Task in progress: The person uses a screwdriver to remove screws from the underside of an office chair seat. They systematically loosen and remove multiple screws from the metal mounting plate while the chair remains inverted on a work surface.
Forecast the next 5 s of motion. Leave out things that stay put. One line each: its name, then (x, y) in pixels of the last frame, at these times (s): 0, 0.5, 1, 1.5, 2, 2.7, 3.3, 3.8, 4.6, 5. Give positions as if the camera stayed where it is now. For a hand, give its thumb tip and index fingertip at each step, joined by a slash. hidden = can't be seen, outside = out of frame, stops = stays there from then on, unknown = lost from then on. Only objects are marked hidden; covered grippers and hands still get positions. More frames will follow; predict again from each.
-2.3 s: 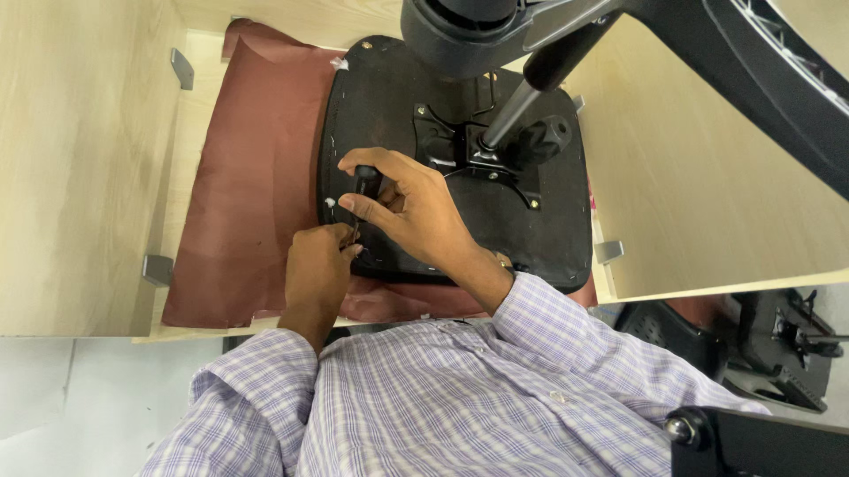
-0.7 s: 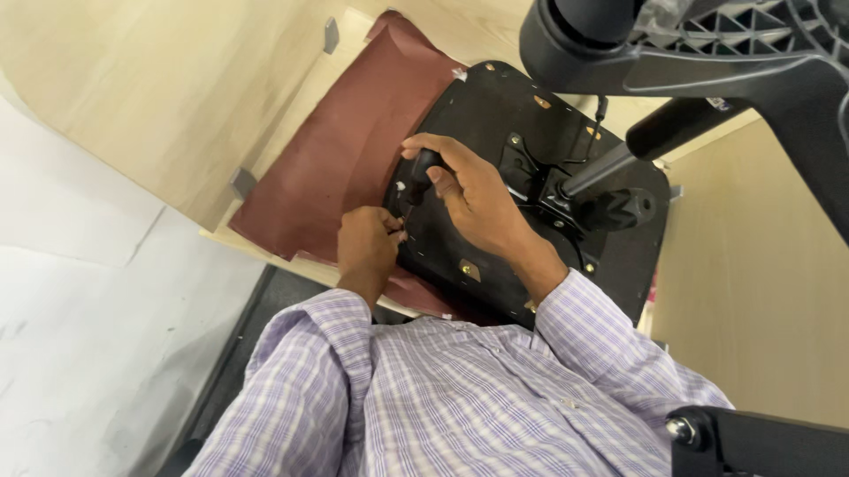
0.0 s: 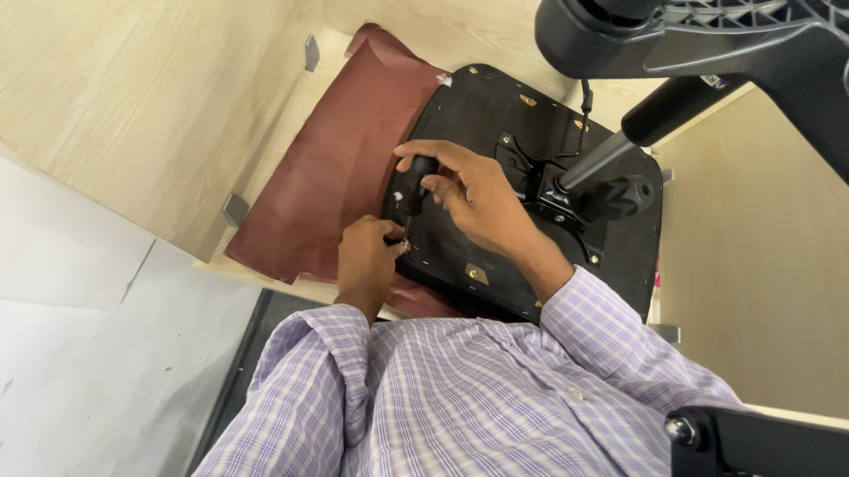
black-handled screwdriver: (417, 193) (422, 196) (433, 201) (427, 195) (428, 195) (429, 201) (431, 201) (431, 198) stops
right hand: (431, 184)/(402, 149) (432, 178)/(415, 142) (443, 184)/(449, 150) (432, 198)/(435, 146) (434, 187)/(430, 146) (431, 186)/(431, 157) (428, 189)/(433, 146) (437, 182)/(440, 150) (437, 180)/(440, 135) (455, 174)/(445, 140)

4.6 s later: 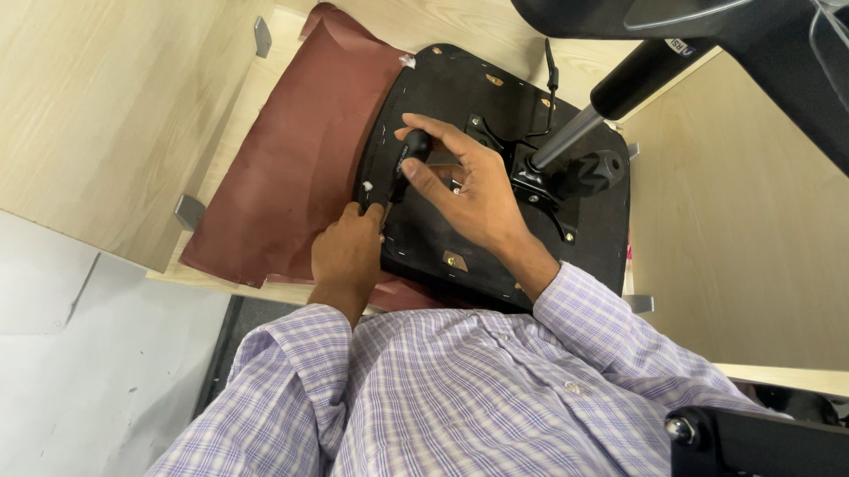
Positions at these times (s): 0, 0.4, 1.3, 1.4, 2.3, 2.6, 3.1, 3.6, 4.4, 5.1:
black-handled screwdriver: (403, 176) (407, 181) (412, 181) (410, 179) (405, 187) (403, 176) (406, 176) (405, 185) (407, 187) (418, 189)
left hand: (380, 239)/(374, 223) (381, 244)/(373, 232) (386, 231)/(365, 229) (388, 233)/(365, 230) (383, 228)/(370, 229) (385, 241)/(373, 226) (388, 240)/(368, 224) (376, 235)/(370, 225) (387, 233)/(363, 251) (392, 234)/(368, 232)
right hand: (407, 166)/(406, 118) (425, 158)/(412, 123) (416, 169)/(422, 123) (418, 162)/(423, 125) (402, 181)/(402, 146) (415, 166)/(412, 119) (414, 169)/(414, 120) (412, 178)/(405, 139) (413, 180)/(412, 137) (424, 177)/(430, 127)

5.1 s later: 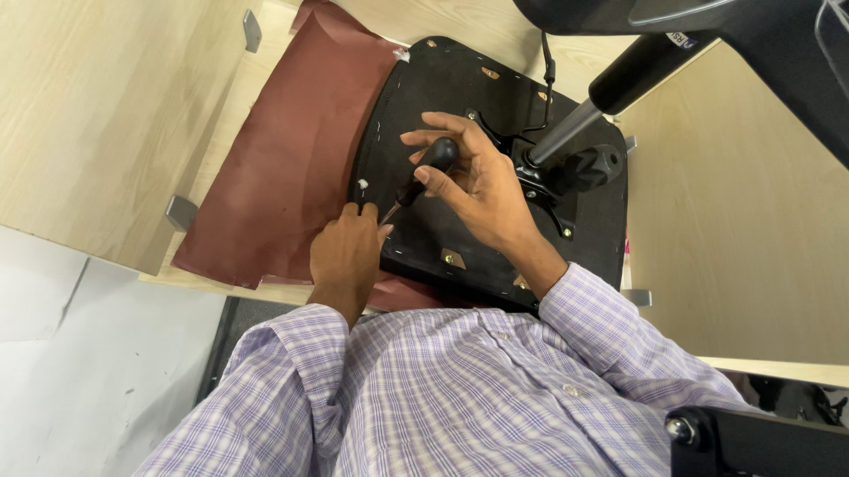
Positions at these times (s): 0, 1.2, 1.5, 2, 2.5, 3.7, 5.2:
black-handled screwdriver: (415, 186) (417, 183) (420, 181) (450, 195) (445, 235) (454, 222) (455, 221)
right hand: (421, 173)/(427, 121) (424, 178)/(419, 137) (429, 173)/(429, 131) (460, 187)/(480, 172) (465, 259)/(479, 232) (465, 236)/(478, 223) (466, 233)/(478, 222)

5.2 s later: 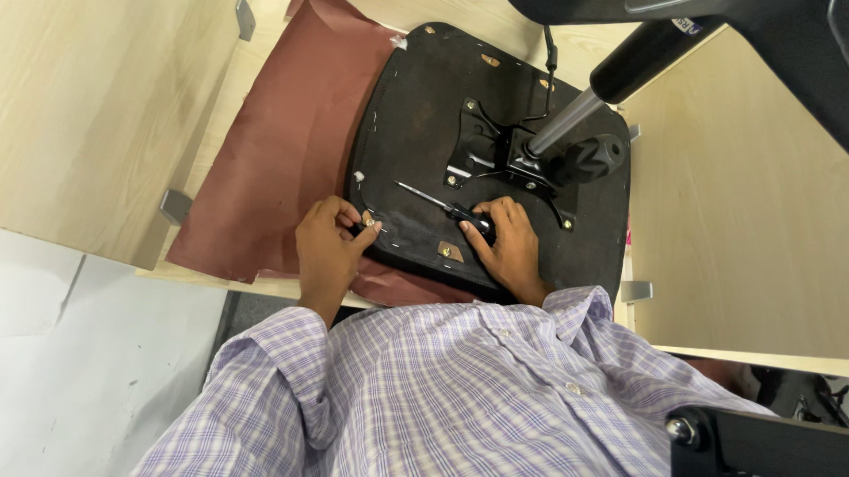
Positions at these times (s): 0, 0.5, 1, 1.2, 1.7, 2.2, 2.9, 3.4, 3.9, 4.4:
black-handled screwdriver: (454, 212) (454, 211) (454, 211) (454, 212) (451, 211) (453, 210) (530, 225) (512, 234) (498, 232) (494, 233)
small metal screw: (367, 217) (367, 218) (369, 224) (369, 225) (370, 226) (377, 191) hidden hidden hidden hidden
left hand: (379, 228)/(358, 223) (382, 230)/(355, 211) (381, 228)/(368, 223) (385, 229)/(369, 222) (374, 230)/(367, 225) (386, 197)/(370, 183) (438, 262)/(440, 237) (442, 261)/(450, 250) (453, 264)/(456, 251) (449, 256)/(452, 252)
right hand: (465, 225)/(478, 214) (464, 226)/(478, 213) (464, 225)/(478, 214) (464, 226)/(478, 214) (463, 225)/(478, 214) (466, 225)/(480, 213) (546, 218)/(554, 197) (520, 243)/(529, 214) (505, 228)/(511, 215) (495, 214)/(504, 215)

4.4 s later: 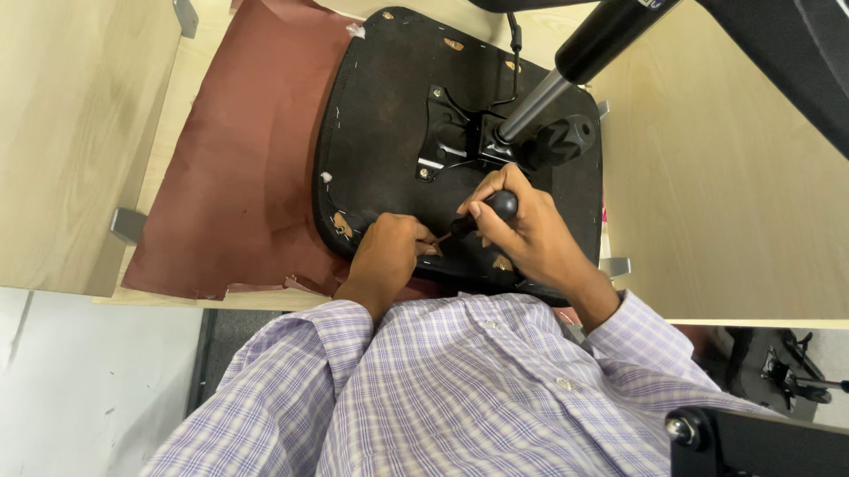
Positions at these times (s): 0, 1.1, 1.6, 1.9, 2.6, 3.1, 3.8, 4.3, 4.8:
black-handled screwdriver: (471, 221) (460, 206) (462, 197) (460, 195) (481, 205) (475, 203) (475, 199) (480, 196) (487, 199)
left hand: (430, 246)/(432, 242) (442, 238)/(444, 232) (446, 236)/(449, 222) (441, 226)/(446, 217) (446, 232)/(456, 224) (443, 231)/(455, 226) (448, 229)/(454, 225) (459, 222)/(460, 224) (455, 232)/(461, 230)
right hand: (470, 203)/(479, 202) (461, 150)/(451, 194) (473, 177)/(476, 146) (483, 183)/(466, 154) (489, 197)/(478, 167) (494, 200)/(484, 165) (494, 199)/(480, 161) (500, 192)/(487, 150) (499, 195)/(500, 139)

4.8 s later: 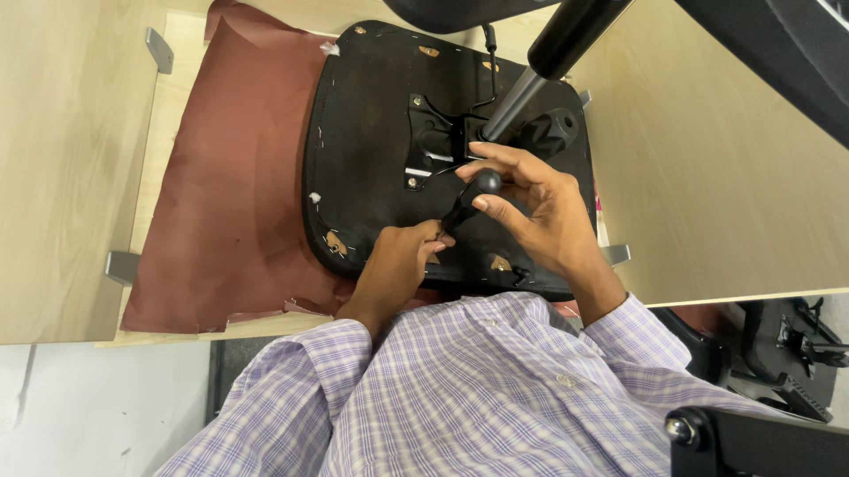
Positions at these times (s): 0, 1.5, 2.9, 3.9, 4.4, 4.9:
left hand: (440, 239)/(445, 237) (441, 244)/(440, 232) (435, 251)/(415, 264) (434, 259)/(409, 259) (441, 252)/(414, 254) (441, 260)/(417, 262)
right hand: (475, 201)/(471, 146) (471, 203)/(462, 155) (518, 199)/(522, 194) (484, 233)/(494, 219) stops

